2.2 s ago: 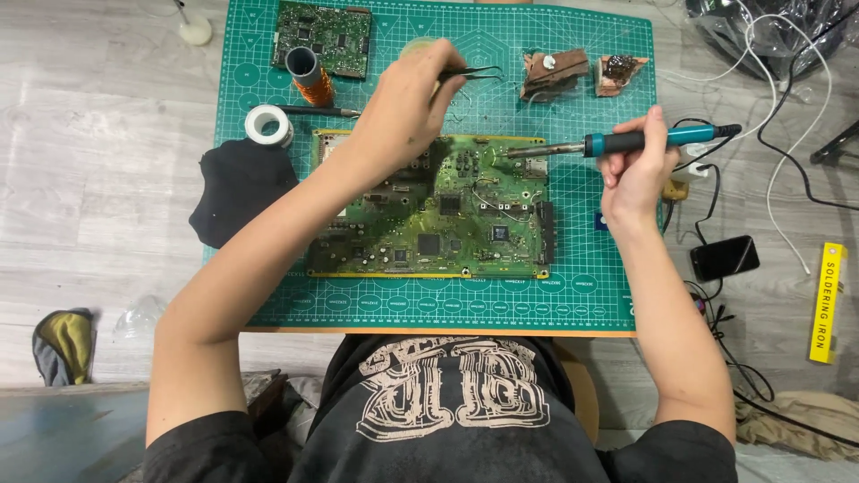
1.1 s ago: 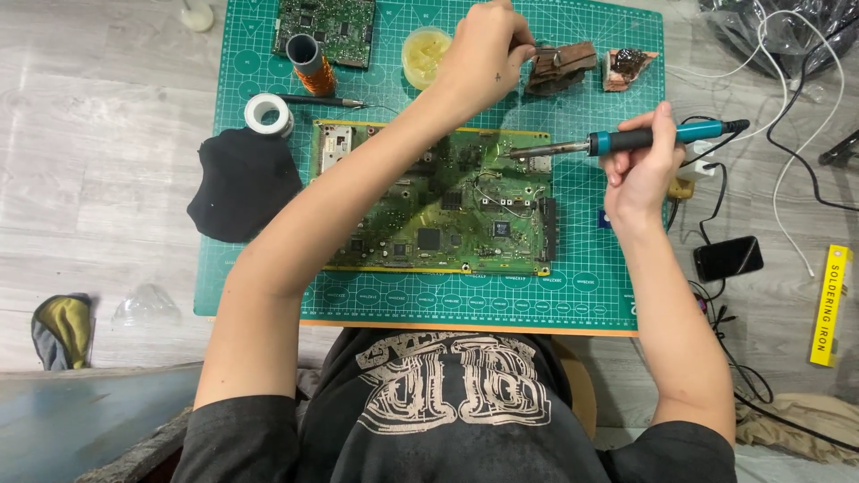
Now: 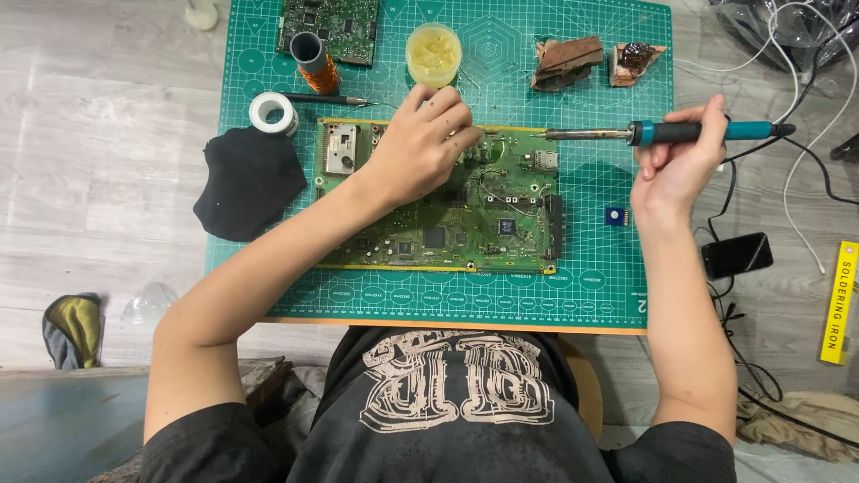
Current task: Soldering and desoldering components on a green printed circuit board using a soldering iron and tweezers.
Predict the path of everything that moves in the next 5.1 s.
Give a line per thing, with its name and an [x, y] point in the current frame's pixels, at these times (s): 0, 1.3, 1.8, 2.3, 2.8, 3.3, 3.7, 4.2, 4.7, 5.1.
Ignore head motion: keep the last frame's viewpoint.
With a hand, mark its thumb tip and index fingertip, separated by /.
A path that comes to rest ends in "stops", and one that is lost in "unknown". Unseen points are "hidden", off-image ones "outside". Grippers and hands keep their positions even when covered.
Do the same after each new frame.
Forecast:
teal soldering iron: [663, 131] [663, 131] [642, 132] [630, 133] [631, 132] [631, 117] [626, 135] [645, 138] [622, 129] [614, 128]
black curved tweezers: [456, 133] [455, 132] [462, 114] [441, 155] [438, 144] hidden hidden hidden [430, 150] [429, 157]
left hand: [475, 130]/[474, 130] [463, 134]/[461, 133] [456, 118]/[453, 110] [443, 155]/[438, 149] [444, 153]/[437, 150] [446, 481]/outside outside [457, 139]/[441, 132] [429, 158]/[427, 144] [426, 161]/[422, 147]
right hand: [718, 103]/[669, 125] [716, 104]/[668, 126] [687, 103]/[645, 128] [674, 101]/[627, 119] [675, 102]/[628, 118] [672, 85]/[633, 113] [665, 101]/[627, 125] [684, 104]/[646, 125] [657, 96]/[618, 119] [648, 93]/[611, 116]

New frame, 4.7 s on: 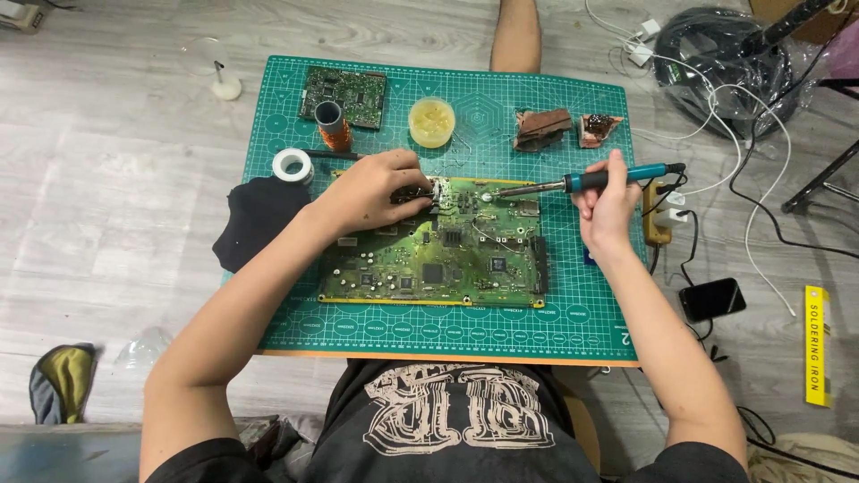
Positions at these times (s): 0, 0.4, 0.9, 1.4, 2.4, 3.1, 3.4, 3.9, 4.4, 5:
right hand: [616, 153]/[586, 171] [609, 151]/[581, 170] [592, 155]/[580, 171] [592, 155]/[580, 170] [593, 156]/[582, 170] [594, 155]/[583, 170] [595, 155]/[583, 169] [593, 162]/[587, 164] stops

